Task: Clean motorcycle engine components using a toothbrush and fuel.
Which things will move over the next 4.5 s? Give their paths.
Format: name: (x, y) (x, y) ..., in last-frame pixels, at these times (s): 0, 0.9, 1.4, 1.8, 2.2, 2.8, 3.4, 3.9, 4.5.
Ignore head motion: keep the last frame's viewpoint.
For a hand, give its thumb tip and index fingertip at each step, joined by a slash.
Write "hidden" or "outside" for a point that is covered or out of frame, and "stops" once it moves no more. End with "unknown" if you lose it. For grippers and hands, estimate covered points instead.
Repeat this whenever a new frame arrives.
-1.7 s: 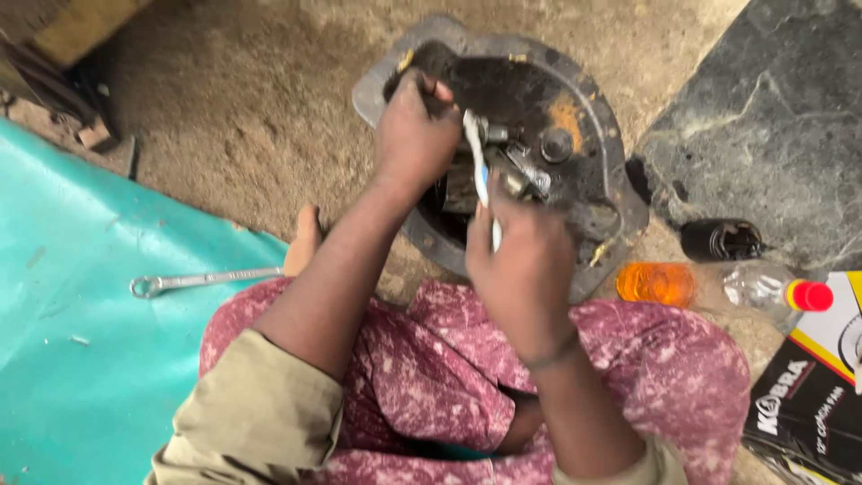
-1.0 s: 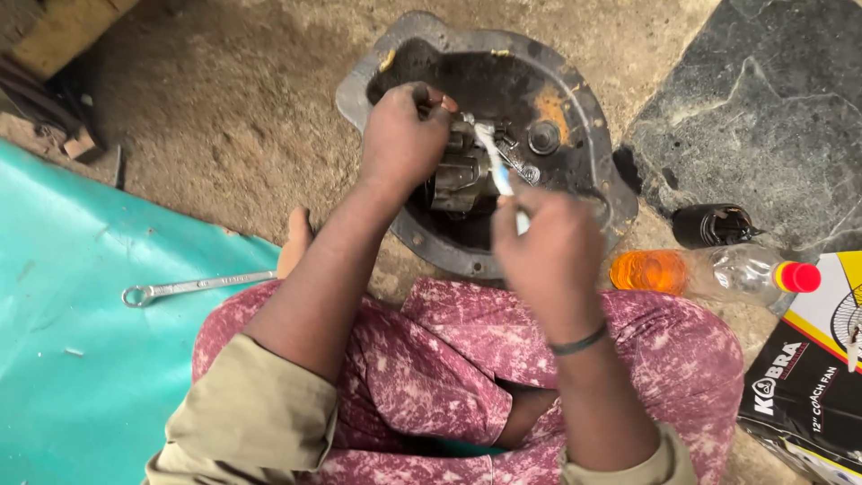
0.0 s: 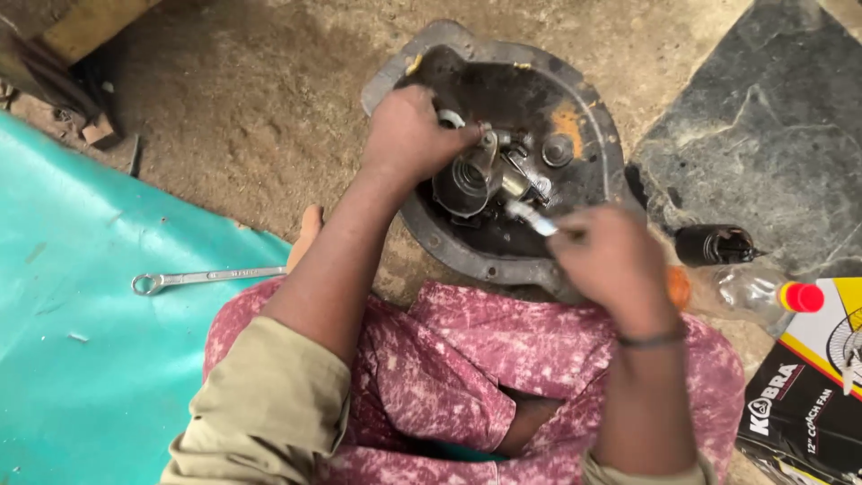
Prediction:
white and blue toothbrush: (545, 226) (519, 188) (539, 199) (534, 221) (579, 218) (503, 201) (509, 208) (502, 205) (515, 190)
metal starter motor housing: (465, 168) (471, 171) (469, 173) (477, 171) (482, 174) stops
left hand: (481, 134)/(452, 116) (496, 133)/(461, 126) (490, 133)/(454, 124) (488, 122)/(430, 129) (509, 137)/(434, 133) (516, 144)/(446, 131) (516, 139)/(445, 132) (515, 139)/(449, 130) (508, 135)/(446, 133)
right hand: (548, 240)/(549, 226) (527, 209)/(531, 193) (545, 216)/(548, 200) (549, 228)/(550, 225) (590, 239)/(592, 229) (518, 209)/(520, 212) (513, 220)/(520, 225) (515, 214)/(515, 219) (523, 199)/(523, 202)

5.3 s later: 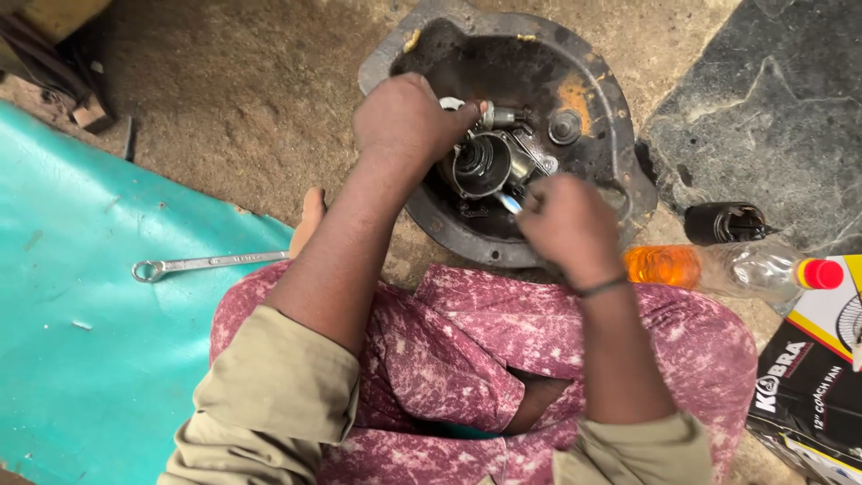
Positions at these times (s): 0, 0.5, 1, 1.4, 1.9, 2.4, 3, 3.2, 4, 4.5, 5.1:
white and blue toothbrush: (512, 205) (489, 173) (571, 189) (538, 214) (512, 180) (525, 170) (514, 155) (514, 159) (545, 206) (540, 200) (483, 184)
metal starter motor housing: (475, 155) (472, 152) (463, 142) (466, 132) (469, 152) (474, 153) (473, 148) (473, 146) (470, 139) (466, 137) (474, 141)
left hand: (481, 111)/(415, 101) (475, 110)/(412, 102) (474, 98)/(408, 100) (472, 85)/(401, 100) (492, 117)/(444, 100) (497, 119)/(439, 112) (501, 113)/(437, 104) (493, 109)/(439, 103) (478, 91)/(412, 93) (469, 91)/(406, 94) (481, 100)/(424, 97)
right hand: (527, 209)/(530, 212) (501, 186)/(506, 184) (593, 194)/(593, 194) (551, 216)/(553, 220) (515, 193)/(520, 195) (534, 178)/(539, 180) (527, 172)/(527, 166) (527, 181)/(530, 176) (563, 212)/(567, 210) (554, 214)/(565, 230) (489, 199)/(498, 209)

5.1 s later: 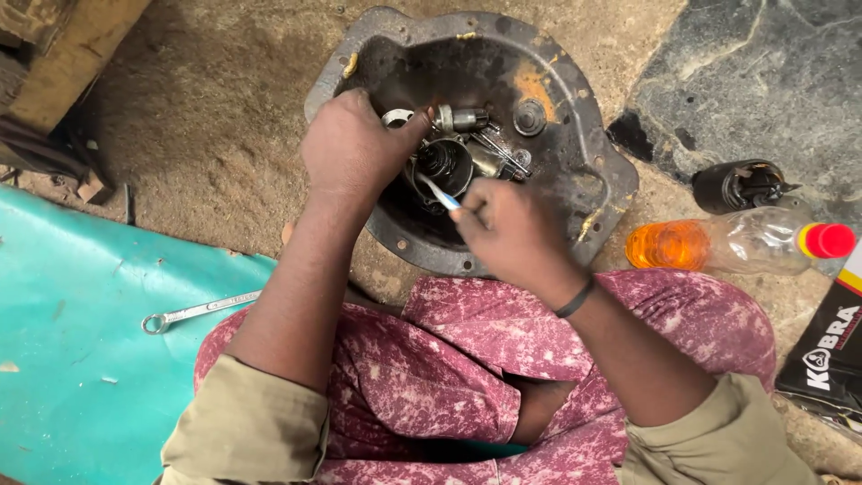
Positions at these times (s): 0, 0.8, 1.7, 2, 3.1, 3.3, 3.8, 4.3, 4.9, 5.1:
white and blue toothbrush: (448, 202) (464, 190) (463, 176) (445, 194) (447, 192) (452, 199) (457, 182) stops
left hand: (430, 117)/(375, 124) (440, 117)/(374, 124) (443, 125)/(388, 123) (441, 120)/(385, 123) (444, 128)/(390, 123) (442, 130)/(398, 122) (440, 128)/(398, 123) (436, 126)/(394, 124) (434, 121)/(394, 115) (434, 128)/(396, 123)
right hand: (458, 216)/(468, 225) (480, 196)/(489, 198) (476, 187)/(480, 186) (455, 207)/(459, 211) (451, 192)/(456, 224) (463, 210)/(477, 229) (472, 187)/(478, 218) (457, 206)/(459, 200) (463, 214)/(465, 220) (467, 212)/(466, 207)

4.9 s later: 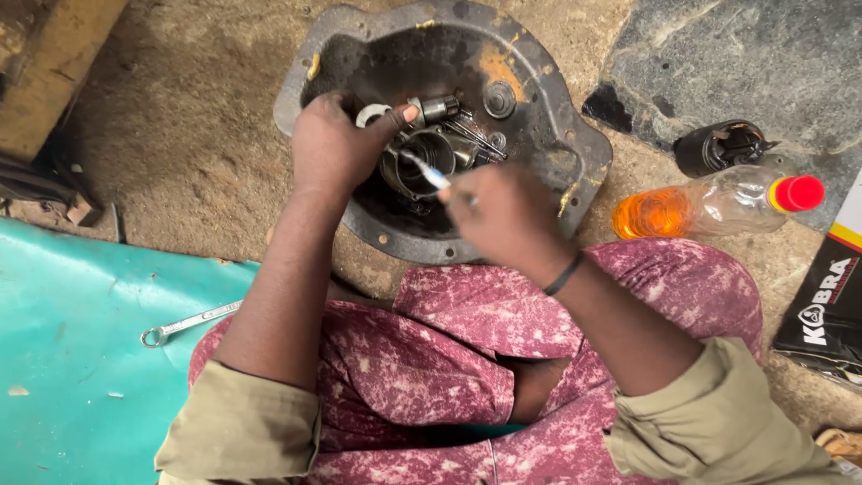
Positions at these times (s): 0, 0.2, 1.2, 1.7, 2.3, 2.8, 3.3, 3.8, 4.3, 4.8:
white and blue toothbrush: (436, 176) (440, 177) (441, 190) (449, 178) (455, 174) (448, 171) (456, 199) (441, 177) (431, 173) (448, 164)
left hand: (411, 114)/(372, 112) (412, 122)/(375, 120) (419, 124)/(376, 125) (417, 124)/(372, 128) (424, 128)/(378, 128) (419, 130)/(375, 128) (422, 131)/(381, 126) stops
right hand: (449, 204)/(452, 209) (452, 201)/(452, 196) (459, 195)/(461, 194) (468, 187)/(469, 181) (481, 182)/(483, 187) (479, 171)/(465, 185) (483, 211)/(486, 209) (469, 180)/(466, 175) (474, 179)/(460, 166) (486, 170)/(472, 168)

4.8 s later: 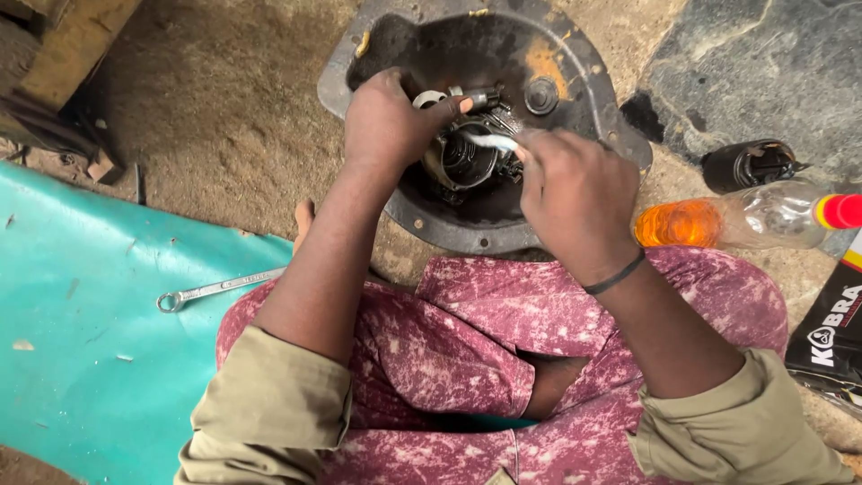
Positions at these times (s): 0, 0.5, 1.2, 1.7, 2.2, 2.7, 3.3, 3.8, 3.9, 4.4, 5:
white and blue toothbrush: (506, 143) (503, 156) (510, 165) (523, 165) (521, 163) (550, 173) (531, 182) stops
metal starter motor housing: (458, 147) (456, 149) (456, 148) (458, 153) (457, 151) (463, 149) (444, 124) (446, 149) (465, 154) (474, 152) (475, 164)
plastic fuel bottle with red cap: (750, 218) (750, 218) (750, 218) (750, 218) (750, 218) (750, 218) (728, 189) (727, 136) (785, 113) (810, 89) (770, 101)
left hand: (468, 107)/(413, 105) (468, 110)/(419, 105) (467, 110)/(418, 94) (464, 114)/(418, 103) (468, 116)/(415, 102) (466, 114)/(419, 122) (430, 90)/(392, 86) (423, 113)/(414, 96) (451, 120)/(446, 93) (470, 147)/(484, 77) (473, 192)/(491, 148)
right hand: (529, 156)/(515, 153) (521, 168)/(517, 158) (522, 183)/(526, 179) (536, 176)/(545, 171) (535, 175)/(536, 176) (562, 171)/(576, 170) (798, 207)/(718, 159) (793, 127)/(730, 101) (849, 110)/(769, 73) (648, 117)/(733, 60) (628, 163)/(742, 54)

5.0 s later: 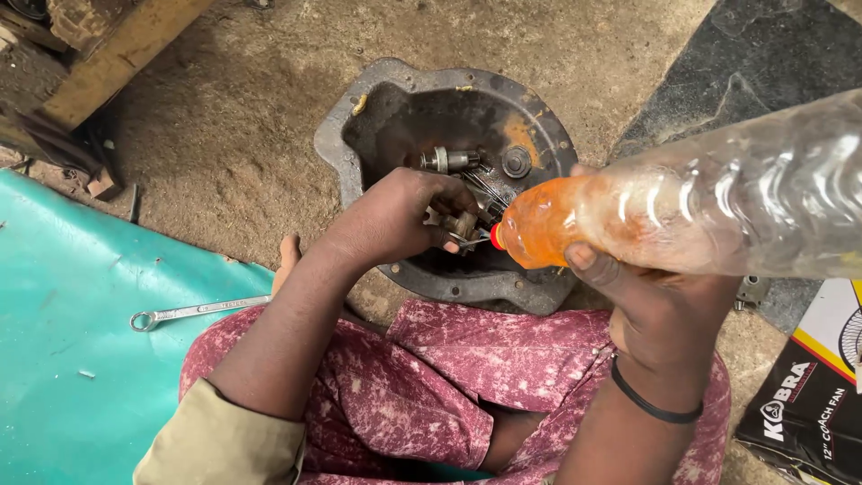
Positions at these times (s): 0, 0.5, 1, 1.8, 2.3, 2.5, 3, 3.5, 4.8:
plastic fuel bottle with red cap: (694, 206) (697, 223) (677, 236) (670, 234) (672, 244) (671, 240) (669, 237) (678, 232) (697, 261)
left hand: (452, 248)/(471, 210) (460, 169)/(454, 151) (470, 178)/(438, 163) (448, 160)/(438, 162) (437, 180)/(445, 158) (441, 179)/(442, 158) (444, 183)/(454, 160) (466, 171)/(447, 161) (432, 170)/(450, 141)
right hand: (577, 246)/(670, 167) (606, 242)/(733, 190) (559, 255)/(682, 189) (568, 256)/(704, 198) (560, 256)/(707, 199) (556, 261)/(689, 208) (561, 254)/(692, 195) (562, 249)/(697, 196) (578, 267)/(708, 201)

